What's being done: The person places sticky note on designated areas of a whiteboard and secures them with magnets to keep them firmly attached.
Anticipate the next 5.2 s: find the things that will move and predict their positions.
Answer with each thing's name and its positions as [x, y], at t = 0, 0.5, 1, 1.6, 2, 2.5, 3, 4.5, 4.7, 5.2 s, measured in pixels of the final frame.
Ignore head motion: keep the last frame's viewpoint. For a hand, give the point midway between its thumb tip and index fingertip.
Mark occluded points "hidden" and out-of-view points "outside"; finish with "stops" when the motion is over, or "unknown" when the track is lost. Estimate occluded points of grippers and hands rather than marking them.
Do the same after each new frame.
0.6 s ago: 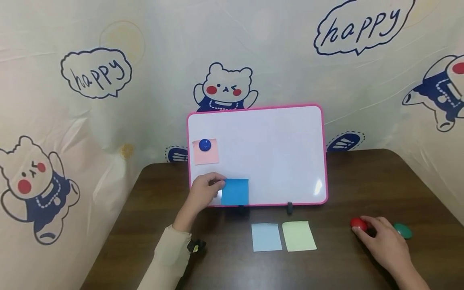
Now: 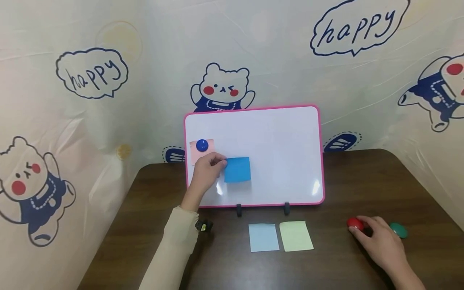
dark blue sticky note: [237, 170] [235, 156] [232, 150] stops
red round magnet: [355, 224] [355, 224] [355, 224] [355, 224] [355, 224] [355, 224] [355, 224] [355, 223] [355, 223] [347, 216]
left hand: [219, 160] [216, 147] [213, 143] [213, 142] [212, 142] [213, 142] [215, 143] [217, 148] stops
right hand: [348, 224] [348, 224] [348, 224] [348, 224] [348, 224] [349, 224] [348, 223] [347, 223] [347, 225] [338, 216]

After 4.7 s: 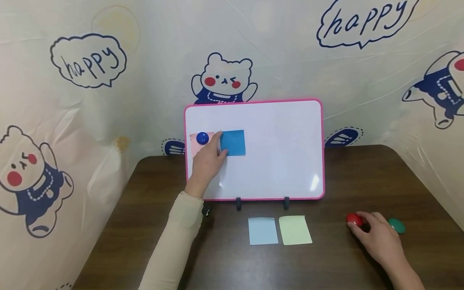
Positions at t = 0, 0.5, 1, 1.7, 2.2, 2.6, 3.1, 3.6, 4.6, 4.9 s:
red round magnet: [355, 219] [347, 212] [316, 189] [275, 157] [248, 141] [236, 136] stops
right hand: [347, 220] [338, 212] [308, 190] [266, 159] [238, 143] [226, 137] stops

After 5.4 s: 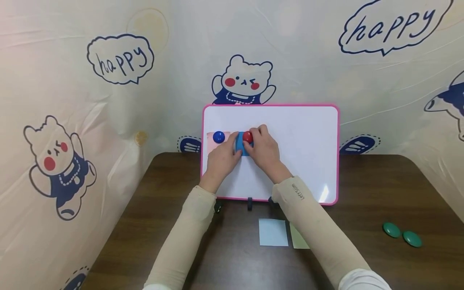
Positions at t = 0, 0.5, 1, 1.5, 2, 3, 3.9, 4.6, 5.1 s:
light blue sticky note: [273, 232] [273, 232] [273, 232] [273, 232] [273, 232] [275, 232] [276, 229] [278, 215] [281, 203]
left hand: [233, 142] [235, 148] [240, 174] [253, 200] [257, 217] [258, 221] [259, 214] [262, 203] [262, 190]
right hand: [240, 136] [255, 141] [308, 176] [363, 210] [383, 218] [386, 228] stops

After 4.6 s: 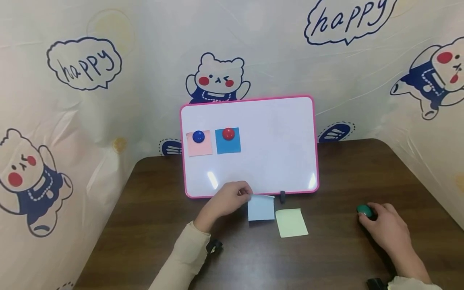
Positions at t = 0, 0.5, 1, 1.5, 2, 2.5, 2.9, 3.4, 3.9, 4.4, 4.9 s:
light blue sticky note: [261, 208] [263, 196] [262, 186] [265, 182] [266, 172] [263, 157] [261, 148] [259, 141] stops
left hand: [245, 197] [245, 185] [245, 173] [248, 168] [247, 159] [243, 146] [240, 138] [239, 131] stops

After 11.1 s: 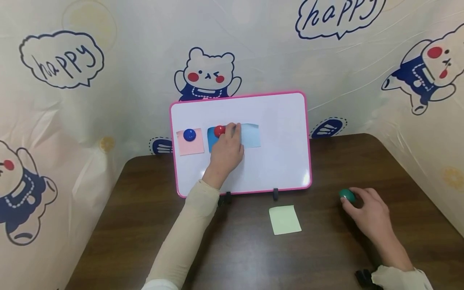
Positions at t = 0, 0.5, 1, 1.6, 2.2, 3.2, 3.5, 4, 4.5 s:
green round magnet: [347, 196] [324, 180] [312, 168] [297, 157] [267, 142] [247, 129] stops
right hand: [340, 195] [317, 182] [305, 170] [289, 158] [259, 142] [240, 128] stops

